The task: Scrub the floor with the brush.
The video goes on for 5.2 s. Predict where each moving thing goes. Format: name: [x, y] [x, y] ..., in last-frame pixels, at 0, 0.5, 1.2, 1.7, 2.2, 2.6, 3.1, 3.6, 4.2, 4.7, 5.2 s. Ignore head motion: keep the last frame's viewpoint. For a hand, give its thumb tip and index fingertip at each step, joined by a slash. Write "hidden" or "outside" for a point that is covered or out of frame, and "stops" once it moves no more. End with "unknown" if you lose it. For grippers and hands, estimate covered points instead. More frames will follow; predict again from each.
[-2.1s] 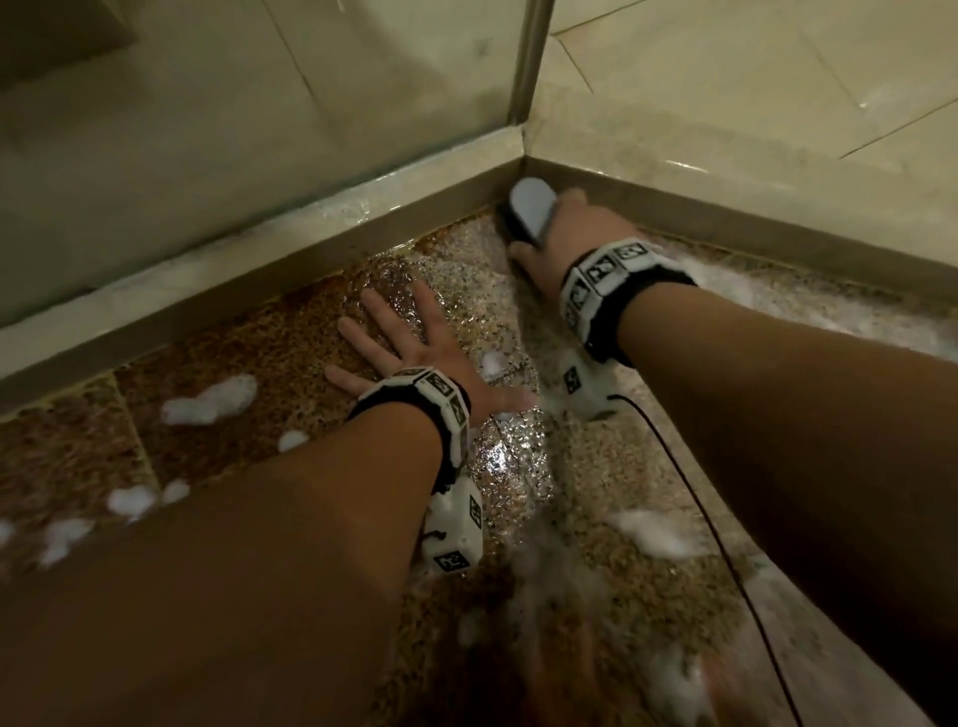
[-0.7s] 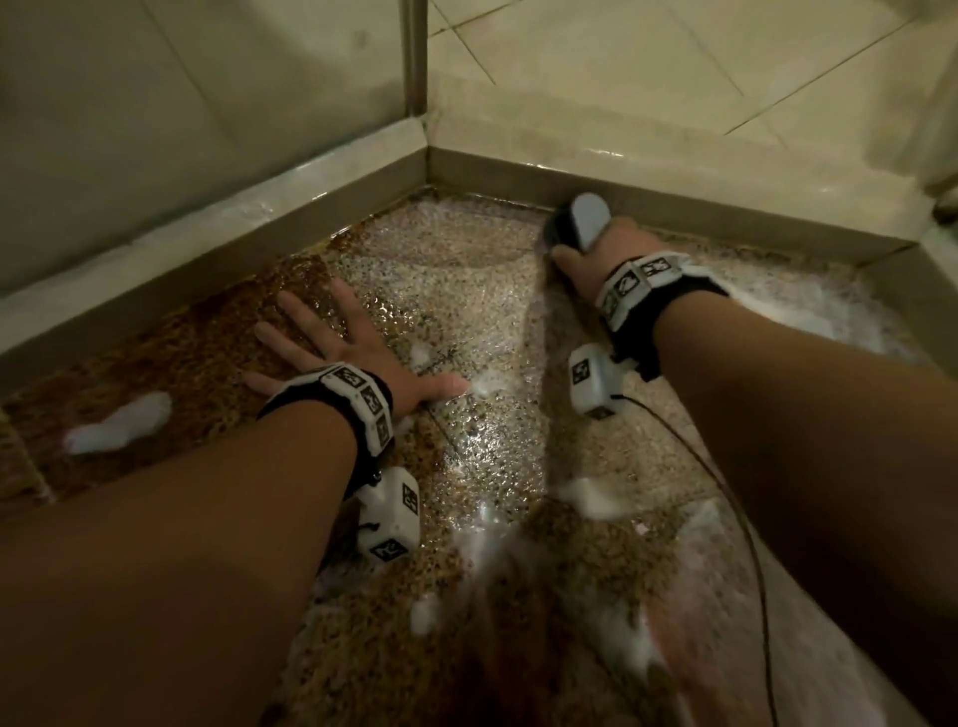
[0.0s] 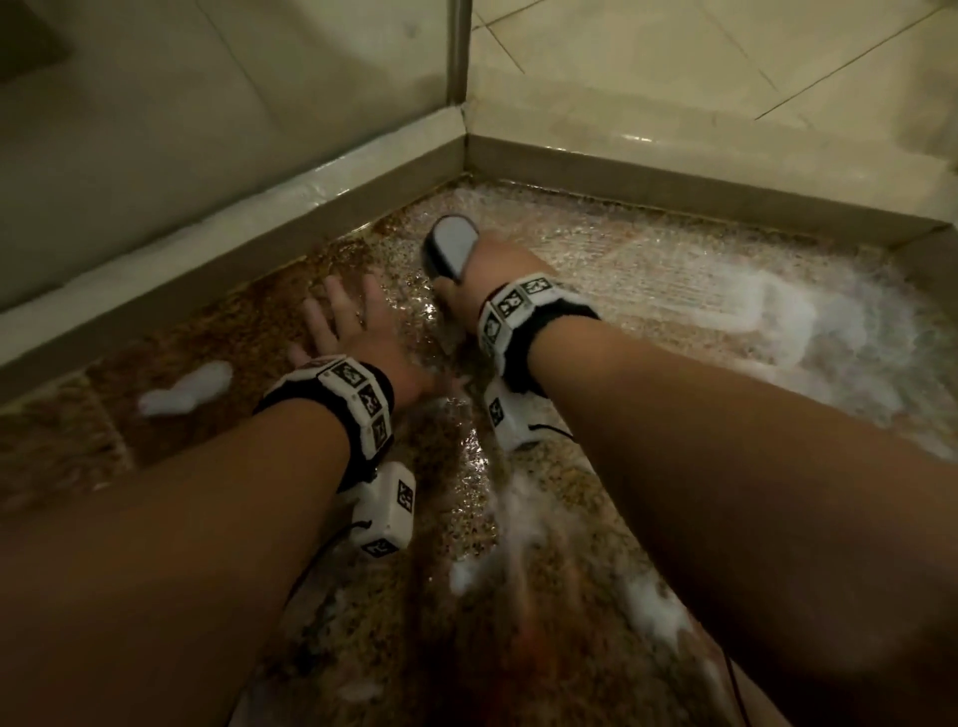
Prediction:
black and grey scrub brush: [452, 250] [480, 233] [398, 245] [410, 237] [473, 353] [569, 358] [579, 414] [581, 454] [672, 491] [731, 567] [747, 637]
left hand: [462, 383]/[371, 273] [410, 403]/[313, 296] [401, 412]/[313, 294] [397, 411]/[312, 297] [361, 378]/[311, 292] [394, 340]/[342, 271] [521, 341]/[467, 261] [580, 365]/[515, 293] [660, 387]/[625, 305] [658, 393]/[622, 314] [655, 397]/[622, 314]
right hand: [441, 281]/[479, 262] [454, 264]/[495, 244] [381, 280]/[414, 245] [399, 273]/[434, 252] [471, 386]/[509, 356] [550, 388]/[593, 376] [587, 446]/[611, 438] [572, 486]/[609, 476] [656, 507]/[702, 506] [708, 568]/[755, 595] [724, 627]/[767, 676]

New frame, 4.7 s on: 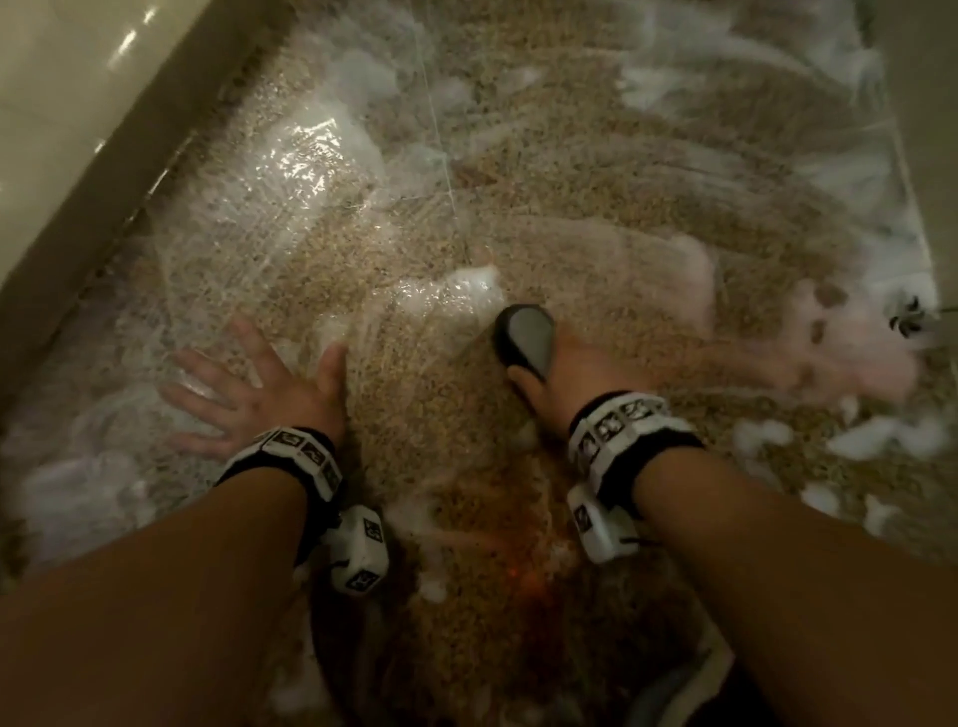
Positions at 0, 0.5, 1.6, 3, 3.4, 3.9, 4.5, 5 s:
black and grey scrub brush: [527, 340] [582, 356] [694, 369] [798, 342] [807, 361] [841, 365] [828, 347] [803, 400]
left hand: [339, 340]/[247, 323] [343, 343]/[247, 324] [509, 282]/[357, 274] [509, 291]/[362, 276] [511, 291]/[353, 275] [654, 296]/[512, 278] [657, 296]/[499, 270] [664, 307]/[516, 277]
right hand: [516, 367]/[557, 327] [565, 375]/[615, 352] [661, 384]/[715, 379] [765, 346]/[818, 363] [777, 373]/[832, 378] [813, 376]/[865, 385] [800, 361]/[847, 359] [781, 415]/[828, 415]

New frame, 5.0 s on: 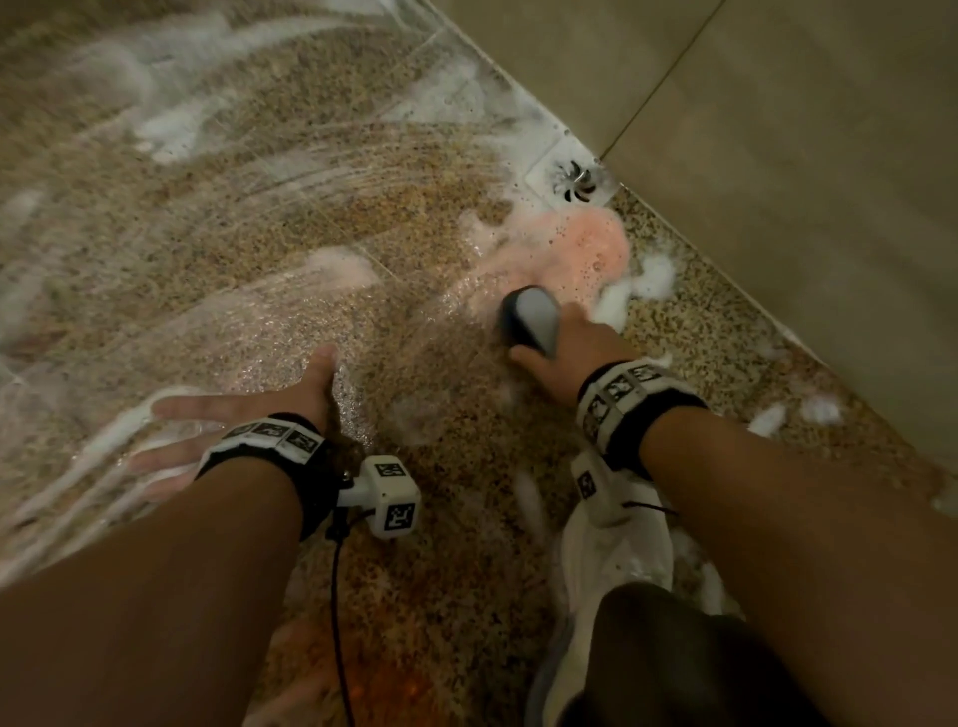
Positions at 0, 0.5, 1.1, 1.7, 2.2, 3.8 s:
black and grey scrub brush: [531, 321] [640, 237] [560, 286] [375, 295] [368, 178] [775, 369]
left hand: [330, 337]/[174, 403] [328, 331]/[171, 396] [326, 328]/[169, 394] [323, 331]/[156, 406] [316, 329]/[147, 413] [517, 259]/[424, 195]
right hand: [517, 350]/[564, 317] [609, 243]/[652, 255] [532, 304]/[584, 302] [380, 318]/[404, 265] [373, 207]/[386, 147] [736, 371]/[819, 396]

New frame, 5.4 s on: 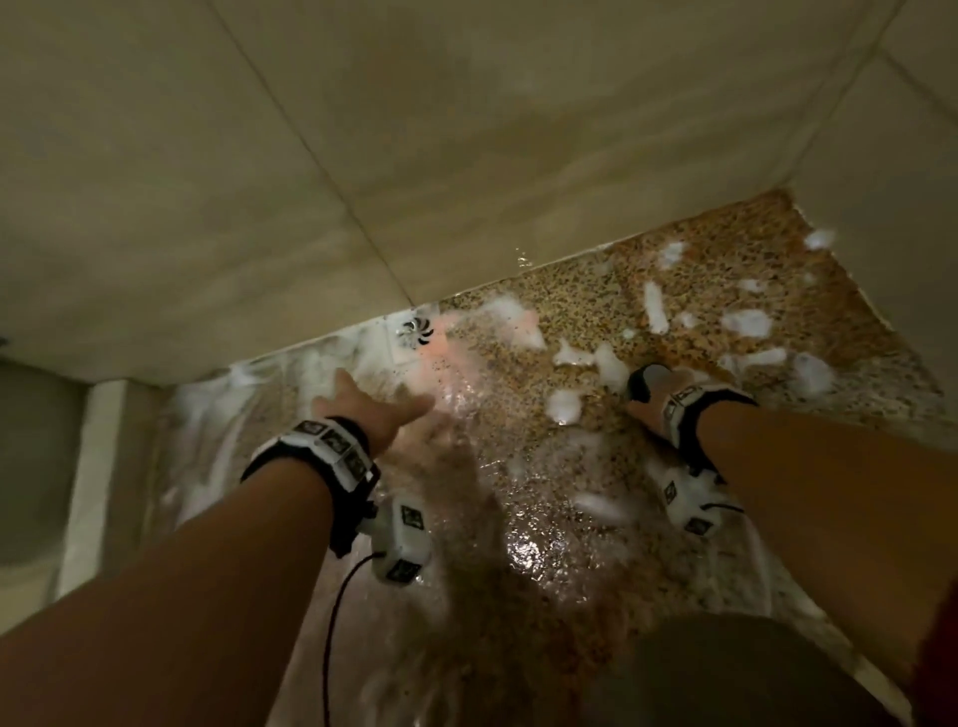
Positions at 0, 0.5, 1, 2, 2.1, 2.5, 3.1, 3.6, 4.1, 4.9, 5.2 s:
black and grey scrub brush: [650, 385] [652, 384] [641, 405] [482, 325] [525, 310] [477, 308] [504, 295] [535, 307] [486, 355] [701, 327] [744, 316]
left hand: [434, 396]/[338, 369] [459, 426]/[428, 418] [442, 407]/[350, 378] [451, 392]/[356, 373] [450, 391]/[355, 373] [451, 393]/[354, 373] [450, 390]/[356, 373] [451, 392]/[356, 371] [452, 399]/[361, 371] [557, 350]/[485, 304] [590, 361]/[515, 304]
right hand: [638, 391]/[671, 380] [632, 388]/[690, 360] [618, 414]/[690, 388] [470, 338]/[508, 317] [505, 323]/[549, 301] [463, 323]/[498, 294] [486, 309]/[520, 290] [517, 323]/[558, 297] [483, 370]/[512, 342] [675, 339]/[735, 325] [714, 323]/[779, 318]

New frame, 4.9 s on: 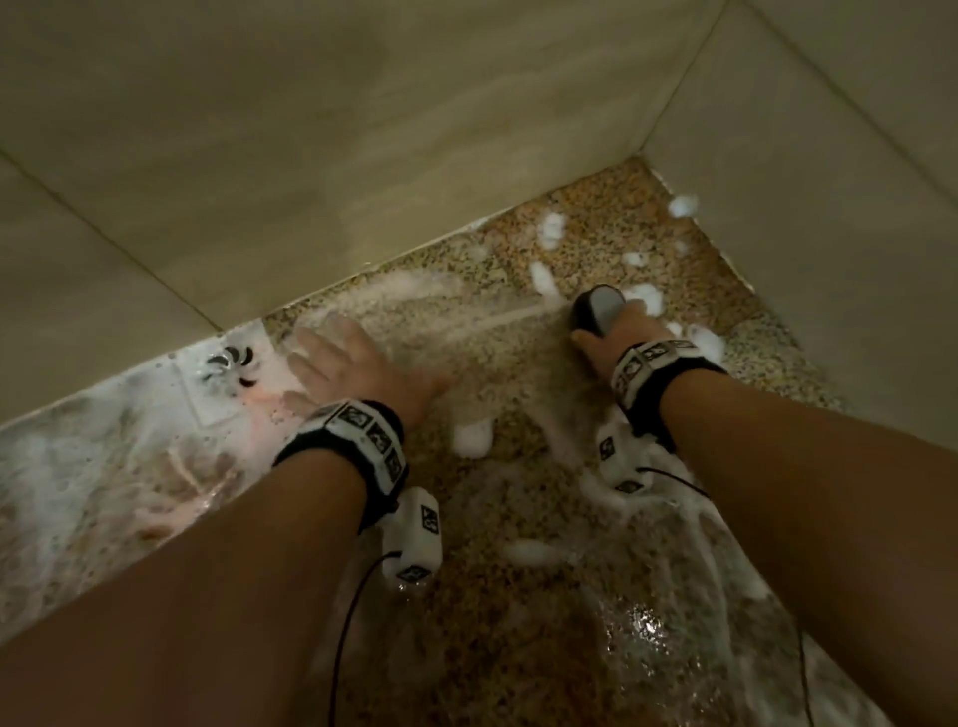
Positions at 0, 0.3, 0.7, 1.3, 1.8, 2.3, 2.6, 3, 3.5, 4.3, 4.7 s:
black and grey scrub brush: [600, 312] [635, 294] [436, 289] [429, 266] [454, 258] [511, 258] [529, 278] [540, 284] [343, 312] [338, 297] [343, 294]
left hand: [453, 368]/[338, 317] [493, 373]/[378, 310] [484, 375]/[374, 306] [488, 372]/[370, 305] [491, 372]/[370, 306] [493, 375]/[374, 308] [494, 379]/[376, 307] [448, 396]/[356, 321] [375, 421]/[316, 359] [402, 428]/[312, 359] [404, 436]/[313, 361]
right hand: [578, 330]/[630, 306] [610, 305]/[664, 292] [434, 309]/[465, 276] [424, 290]/[446, 255] [450, 279]/[475, 239] [494, 282]/[530, 252] [513, 304]/[561, 274] [513, 306]/[560, 280] [338, 339]/[378, 281] [330, 325]/[364, 268] [343, 321]/[355, 268]

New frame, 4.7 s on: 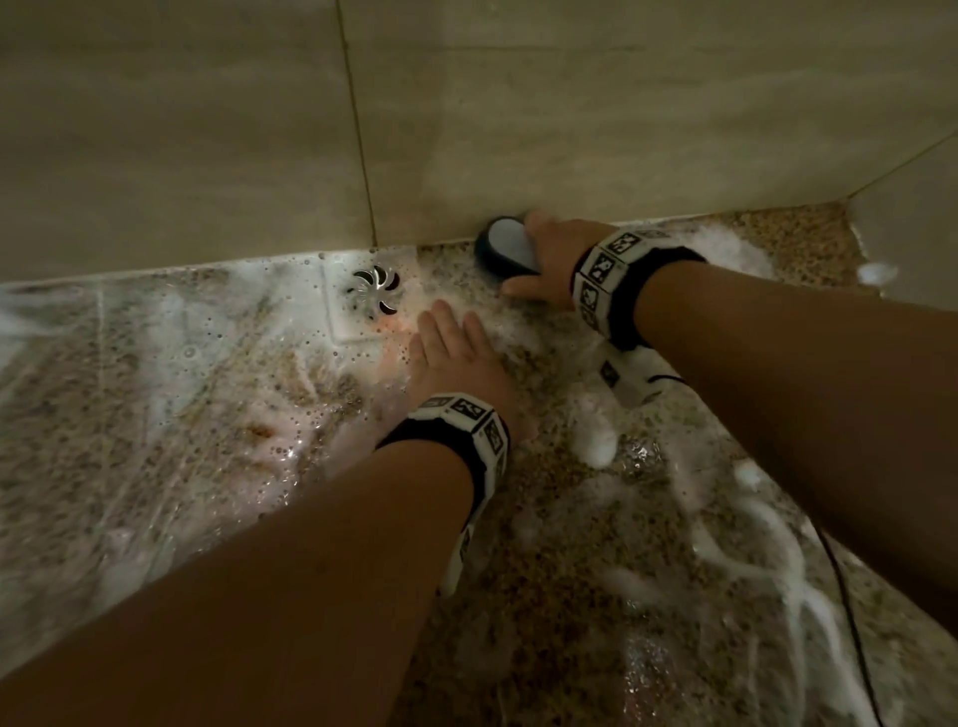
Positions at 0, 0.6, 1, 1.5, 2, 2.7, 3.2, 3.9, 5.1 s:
black and grey scrub brush: [507, 250] [445, 255] [663, 259] [704, 332] [821, 311] [768, 235] [815, 335] [852, 397] [916, 314]
left hand: [525, 419]/[458, 310] [525, 419]/[460, 309] [529, 413]/[459, 309] [577, 387]/[502, 280] [656, 323]/[522, 255] [661, 321]/[523, 252] [649, 329]/[528, 250] [849, 272]/[725, 217] [751, 342]/[639, 249]
right hand: [502, 279]/[526, 226] [448, 290]/[471, 230] [629, 284]/[686, 266] [677, 355]/[733, 340] [782, 315]/[832, 326] [739, 248]/[780, 246] [791, 346]/[849, 345] [847, 404]/[870, 406] [896, 335]/[946, 335]

